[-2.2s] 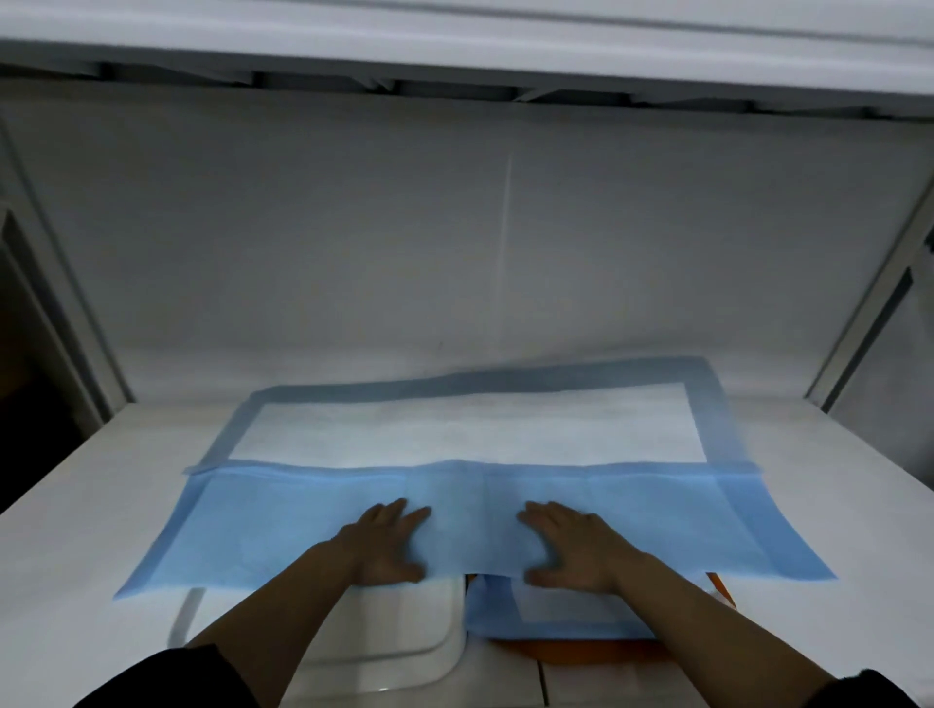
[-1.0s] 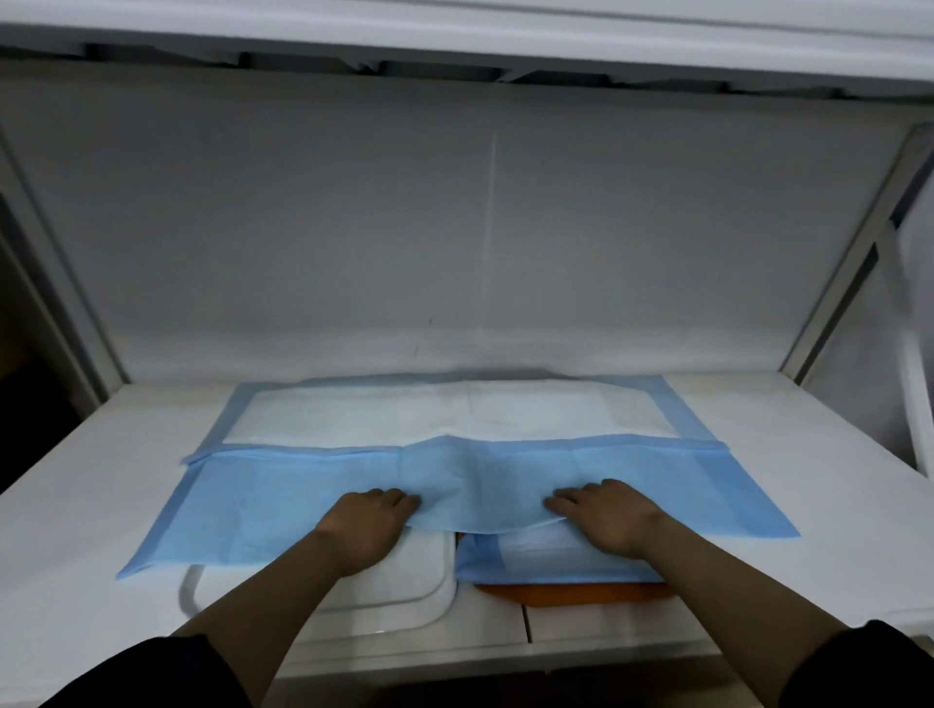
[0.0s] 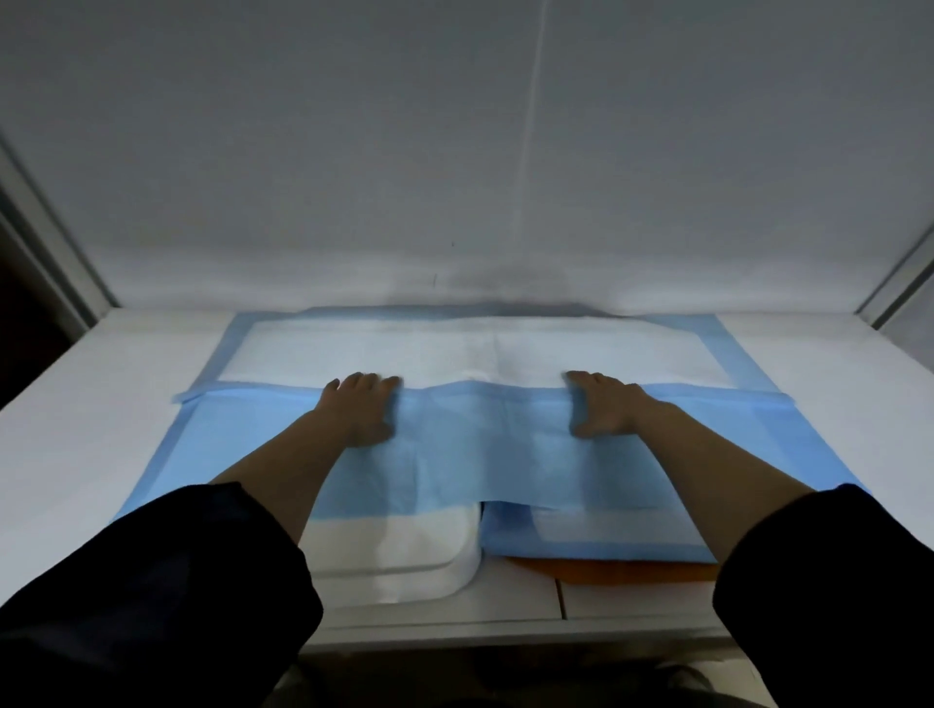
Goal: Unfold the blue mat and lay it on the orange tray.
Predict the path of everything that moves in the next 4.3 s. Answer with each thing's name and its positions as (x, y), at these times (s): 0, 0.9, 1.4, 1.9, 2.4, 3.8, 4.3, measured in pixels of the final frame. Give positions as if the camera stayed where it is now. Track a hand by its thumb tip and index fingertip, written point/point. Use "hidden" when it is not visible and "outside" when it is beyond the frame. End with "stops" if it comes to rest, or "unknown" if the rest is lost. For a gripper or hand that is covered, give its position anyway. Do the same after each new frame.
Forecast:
large blue-edged white absorbent mat: (479, 409) (494, 418) (494, 464) (488, 525) (487, 517) (497, 535) (540, 524)
left hand: (390, 425)/(397, 372) (326, 408)/(339, 393) (264, 506)/(285, 495) outside outside (469, 706)/(492, 659) (462, 425)/(506, 376)
right hand: (574, 432)/(568, 368) (646, 405)/(641, 394) (724, 538)/(709, 496) outside/(702, 690) outside (595, 646)/(574, 589) (700, 677)/(646, 547)

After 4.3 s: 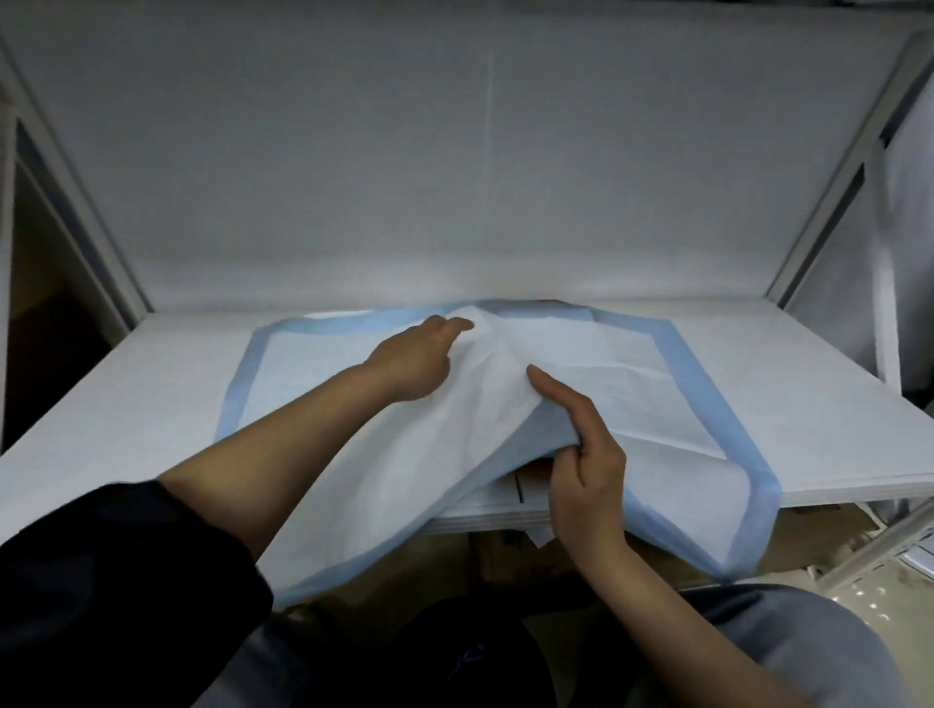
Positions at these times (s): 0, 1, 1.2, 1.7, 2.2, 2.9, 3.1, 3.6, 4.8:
large blue-edged white absorbent mat: (489, 394) (464, 412) (453, 398) (428, 391) (433, 381) (423, 394) (420, 386) (440, 387) (451, 412)
left hand: (439, 350)/(469, 319) (376, 301)/(362, 308) (343, 272)/(331, 277) (324, 268)/(312, 281) (311, 232)/(302, 244) (334, 268)/(323, 278) (333, 259)/(322, 270) (300, 223)/(288, 237) (364, 244)/(352, 258)
right hand: (565, 433)/(539, 375) (628, 325)/(610, 292) (615, 270)/(600, 255) (545, 298)/(542, 286) (580, 308)/(558, 309) (553, 327)/(572, 300) (516, 367)/(560, 297) (577, 362)/(550, 343) (602, 257)/(589, 244)

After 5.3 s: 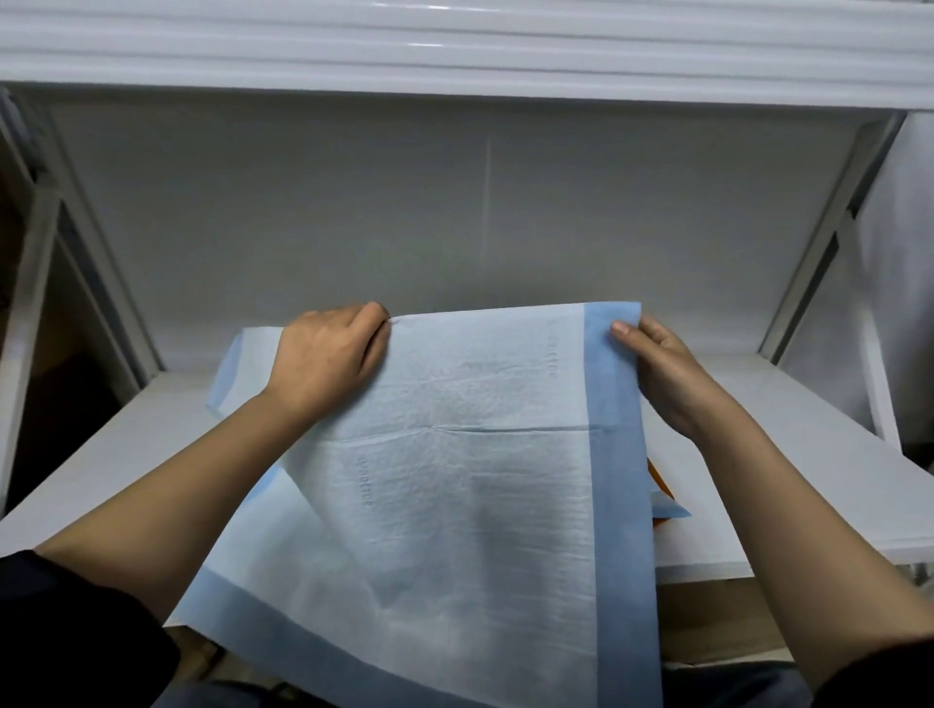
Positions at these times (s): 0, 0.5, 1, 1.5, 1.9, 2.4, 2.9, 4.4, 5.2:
large blue-edged white absorbent mat: (452, 479) (443, 471) (445, 480) (443, 483) (439, 480) (442, 495) (462, 486) (478, 504) (484, 513)
left hand: (378, 318)/(365, 332) (377, 308)/(363, 322) (404, 311)/(390, 327) (460, 331)/(430, 338) (405, 325)/(376, 346) (349, 338)/(320, 363) (253, 352)/(226, 335) (271, 468)/(247, 393) (295, 435)/(292, 406)
right hand: (605, 327)/(596, 316) (603, 390)/(571, 365) (596, 357)/(592, 340) (505, 346)/(508, 344) (478, 356)/(485, 333) (484, 342)/(501, 351) (493, 332)/(510, 345) (510, 353)/(528, 363) (505, 372)/(526, 375)

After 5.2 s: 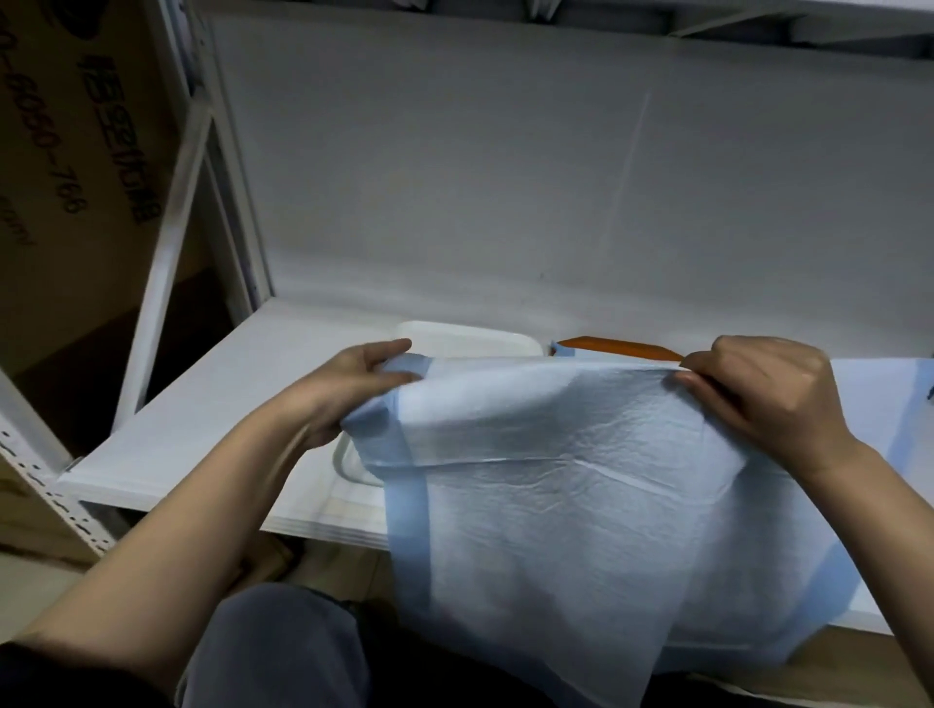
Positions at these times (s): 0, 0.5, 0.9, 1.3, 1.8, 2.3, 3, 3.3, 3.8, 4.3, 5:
large blue-edged white absorbent mat: (620, 504) (628, 514) (630, 509) (612, 492) (594, 485) (622, 487) (632, 496) (612, 501) (606, 504) (602, 496) (573, 433)
left hand: (427, 383)/(419, 352) (391, 418)/(393, 393) (405, 384)/(417, 356) (375, 376)/(349, 375) (404, 399)/(407, 328) (442, 315)/(453, 292) (538, 314)/(513, 314) (608, 352)/(601, 353) (507, 355)/(505, 359) (483, 321)/(482, 340) (501, 304)/(496, 261)
right hand: (675, 357)/(691, 364) (695, 368)/(707, 378) (718, 354)/(722, 365) (741, 316)/(736, 335) (705, 308)/(702, 325) (708, 314)/(704, 330) (685, 332)/(694, 338) (649, 340)/(658, 340) (732, 374)/(733, 377) (779, 361)/(774, 374) (639, 319)/(669, 279)

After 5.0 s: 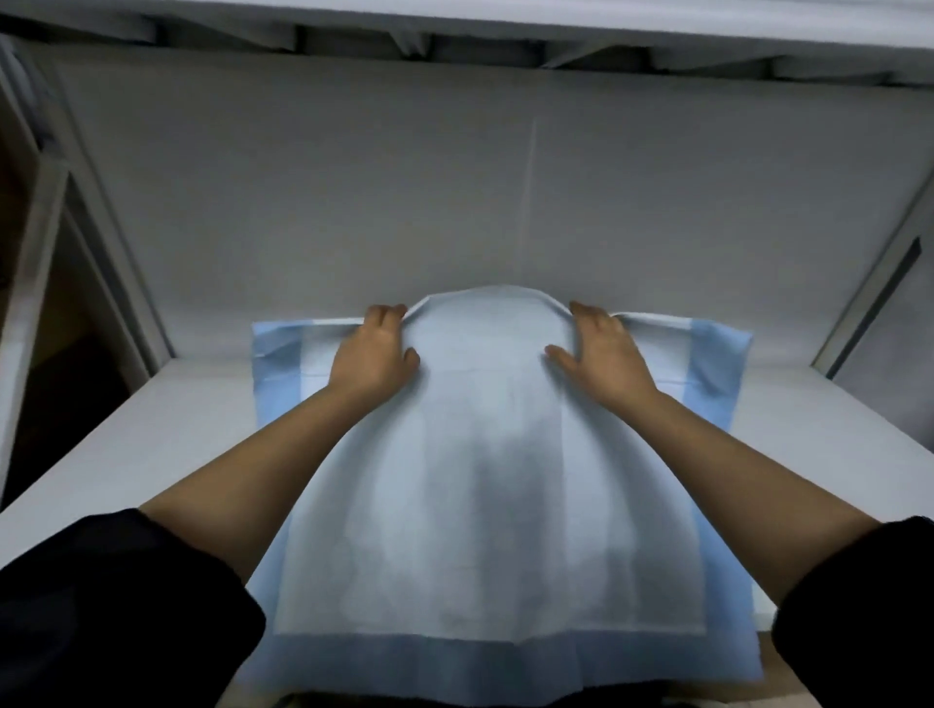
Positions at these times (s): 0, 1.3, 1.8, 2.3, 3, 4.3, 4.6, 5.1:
large blue-edged white absorbent mat: (499, 474) (481, 458) (484, 471) (484, 484) (491, 473) (503, 442) (504, 443) (506, 460)
left hand: (406, 347)/(397, 302) (467, 446)/(458, 418) (490, 525)/(477, 476) (398, 630)/(416, 516) (351, 459)/(353, 460) (364, 433)/(387, 401) (360, 441)/(385, 401) (357, 439)/(403, 405)
right hand: (550, 346)/(574, 302) (503, 436)/(513, 411) (477, 517)/(483, 470) (467, 595)/(435, 516) (459, 520)/(448, 523) (507, 496)/(497, 451) (512, 472)/(510, 462) (458, 485)/(439, 479)

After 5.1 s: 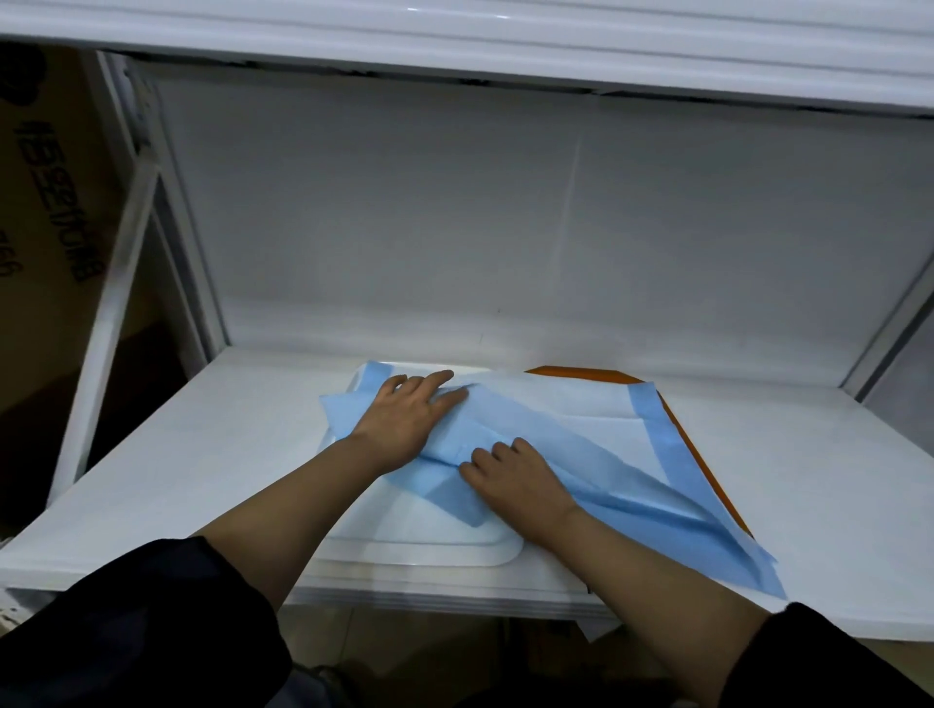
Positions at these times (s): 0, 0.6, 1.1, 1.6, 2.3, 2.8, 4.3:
large blue-edged white absorbent mat: (543, 453) (531, 464) (519, 471) (530, 469) (525, 476) (523, 477) (515, 473)
left hand: (408, 424)/(450, 396) (353, 454)/(378, 450) (302, 458)/(321, 451) (332, 440)/(345, 463) (302, 536)/(292, 537) (288, 512)/(299, 538) (485, 564)/(485, 496)
right hand: (498, 473)/(481, 466) (443, 503)/(423, 495) (374, 498)/(369, 480) (346, 520)/(368, 517) (380, 574)/(373, 504) (363, 554)/(368, 517) (515, 585)/(495, 541)

